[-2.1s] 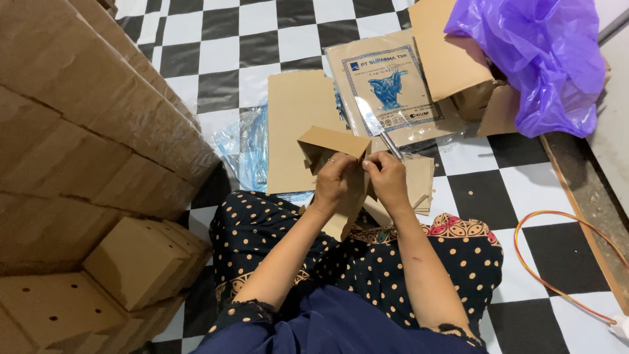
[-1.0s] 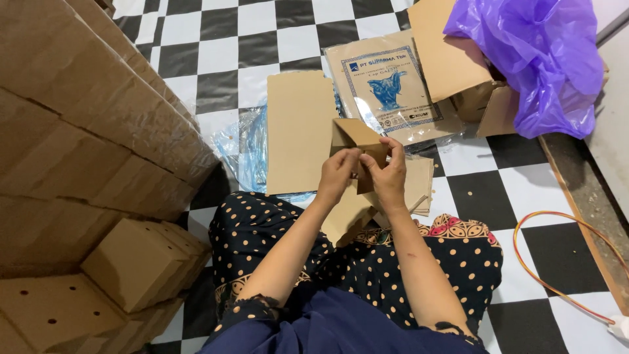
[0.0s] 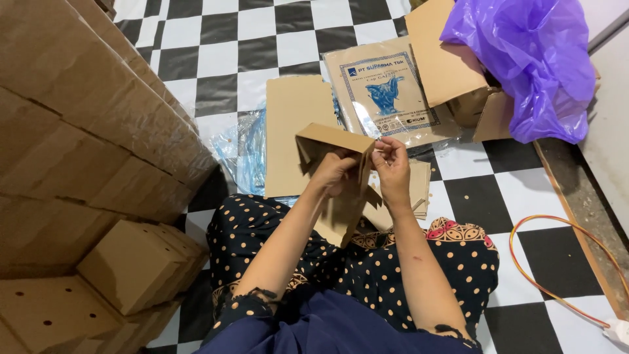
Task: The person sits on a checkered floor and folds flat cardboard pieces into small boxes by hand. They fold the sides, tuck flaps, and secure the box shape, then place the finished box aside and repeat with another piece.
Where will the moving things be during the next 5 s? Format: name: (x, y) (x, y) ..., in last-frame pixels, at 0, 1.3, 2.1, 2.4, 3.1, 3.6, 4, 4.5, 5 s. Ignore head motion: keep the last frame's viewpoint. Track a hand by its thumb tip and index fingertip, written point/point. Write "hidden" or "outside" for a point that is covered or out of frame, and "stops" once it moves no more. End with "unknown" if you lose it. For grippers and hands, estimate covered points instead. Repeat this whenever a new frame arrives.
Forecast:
brown folding cardboard box: (340, 179) (332, 172) (328, 157) (327, 159) (337, 187) (328, 178) (316, 173) (329, 173) (325, 161)
left hand: (362, 158)/(364, 155) (333, 134)/(327, 144) (343, 137)/(344, 152) (349, 157)/(350, 156) (367, 189)/(353, 162) (366, 202)/(357, 174) (334, 175)/(331, 171) (351, 198)/(351, 163) (329, 155)/(332, 158)
right hand: (373, 152)/(382, 139) (348, 173)/(354, 163) (356, 174)/(352, 170) (355, 171)/(354, 168) (374, 160)/(374, 150) (369, 169)/(369, 165) (354, 172)/(354, 168) (359, 172)/(363, 171) (353, 168)/(360, 166)

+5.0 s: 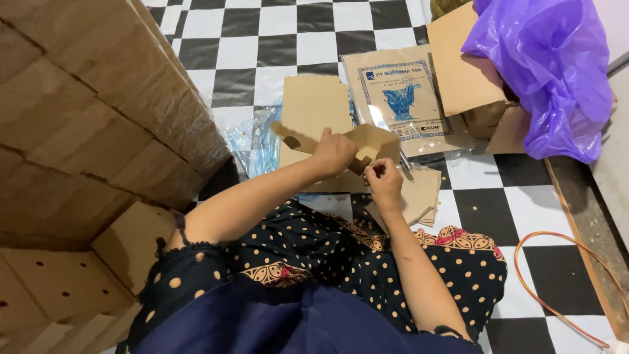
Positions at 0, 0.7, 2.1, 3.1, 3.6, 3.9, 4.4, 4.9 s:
brown folding cardboard box: (339, 159) (324, 170) (326, 168) (325, 170) (326, 168) stops
left hand: (343, 154)/(346, 157) (344, 181)/(344, 184) (346, 179)/(347, 173) (349, 173)/(347, 169) (349, 177)/(347, 171) (351, 176)/(350, 171) (345, 173)/(343, 156) (344, 167)/(339, 147)
right hand: (367, 168)/(373, 167) (352, 187)/(354, 184) (353, 179)/(358, 165) (353, 177)/(359, 162) (352, 176)/(361, 164) (355, 176)/(363, 164) (353, 176)/(361, 167) (359, 185)/(361, 154)

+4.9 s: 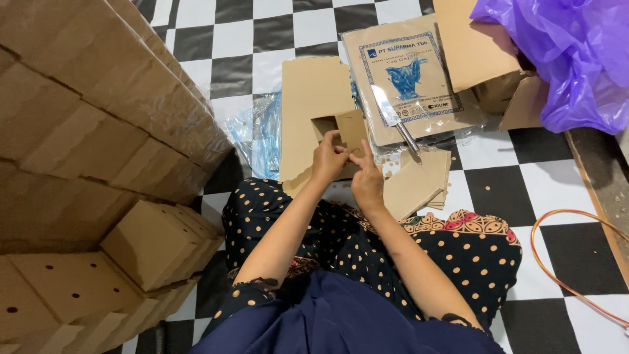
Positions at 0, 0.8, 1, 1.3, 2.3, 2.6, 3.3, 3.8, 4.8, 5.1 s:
brown folding cardboard box: (329, 152) (343, 148) (331, 148) (326, 147) (321, 144) (320, 147) (320, 148) (319, 152) (323, 158) (349, 148)
left hand: (346, 154)/(340, 134) (331, 183)/(330, 186) (311, 167)/(306, 174) (350, 184)/(342, 172) (338, 176)/(338, 170) (340, 176)/(338, 170) (344, 176)/(342, 170) (339, 180)/(340, 170) (331, 181)/(330, 181) (337, 195)/(336, 198)
right hand: (362, 173)/(362, 140) (369, 167)/(381, 142) (364, 172)/(361, 161) (352, 166)/(348, 155) (344, 177)/(364, 163) (341, 177)/(360, 163) (349, 179)/(352, 170) (337, 180)/(344, 169) (363, 164)/(367, 158) (373, 166)/(374, 162)

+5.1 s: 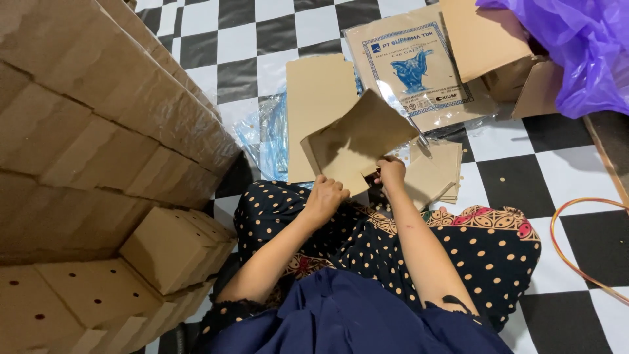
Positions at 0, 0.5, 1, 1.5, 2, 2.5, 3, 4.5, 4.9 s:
brown folding cardboard box: (354, 146) (316, 161) (311, 165) (313, 162) (312, 167) (312, 170) (315, 168) (317, 171) (318, 172)
left hand: (344, 194)/(343, 197) (358, 182)/(349, 169) (343, 167)/(337, 172) (346, 170)/(340, 176) (349, 174)/(338, 176) (346, 168)/(334, 163) (349, 171)/(343, 168) (352, 172)/(349, 165) (356, 165)/(352, 171)
right hand: (380, 162)/(380, 158) (349, 177)/(350, 164) (349, 177)/(359, 158) (349, 173)/(363, 162) (351, 175)/(362, 159) (350, 176)/(360, 158) (352, 177)/(365, 160) (350, 175)/(353, 161) (350, 167)/(351, 160)

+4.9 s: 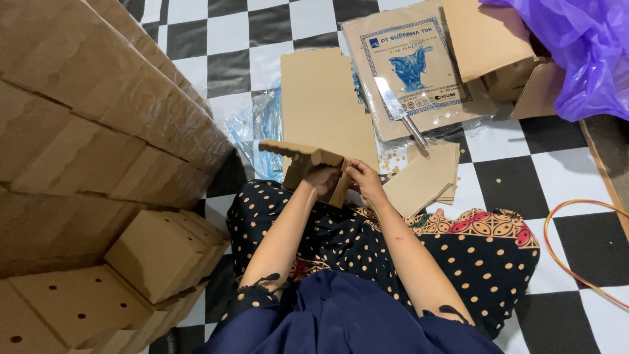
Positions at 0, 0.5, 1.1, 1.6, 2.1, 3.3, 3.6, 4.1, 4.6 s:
brown folding cardboard box: (311, 171) (315, 152) (324, 165) (325, 165) (326, 167) (322, 171) (322, 173) (327, 170) (329, 170)
left hand: (349, 163)/(345, 170) (350, 168)/(348, 166) (337, 161)/(338, 159) (342, 154)/(338, 154) (342, 155)/(343, 155) (348, 162)/(347, 157) (347, 161)/(346, 157) (338, 159)/(340, 156) (348, 157)/(349, 155)
right hand: (343, 166)/(345, 159) (346, 164)/(348, 166) (348, 165)/(357, 143) (357, 159)/(350, 150) (351, 156)/(352, 157) (352, 159)/(353, 160) (354, 159)/(354, 161) (348, 162)/(347, 157) (353, 161)/(361, 159)

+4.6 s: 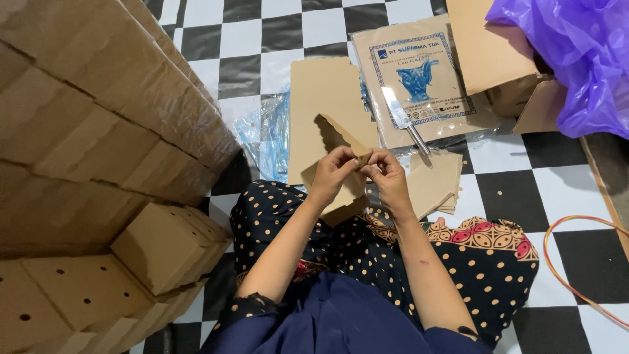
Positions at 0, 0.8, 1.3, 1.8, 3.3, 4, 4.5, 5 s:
brown folding cardboard box: (338, 172) (334, 164) (330, 165) (344, 167) (345, 159) (322, 156) stops
left hand: (357, 161)/(359, 159) (360, 151)/(362, 151) (355, 155)/(352, 151) (326, 175)/(325, 171) (340, 171)/(339, 170) (344, 183)/(342, 180) (352, 182)/(349, 180) (351, 183)/(348, 174)
right hand: (362, 165)/(371, 163) (366, 161)/(377, 153) (360, 164)/(366, 153) (375, 176)/(377, 154) (349, 175)/(341, 172) (351, 184)/(359, 168) (360, 178)/(366, 167) (354, 180)/(356, 173)

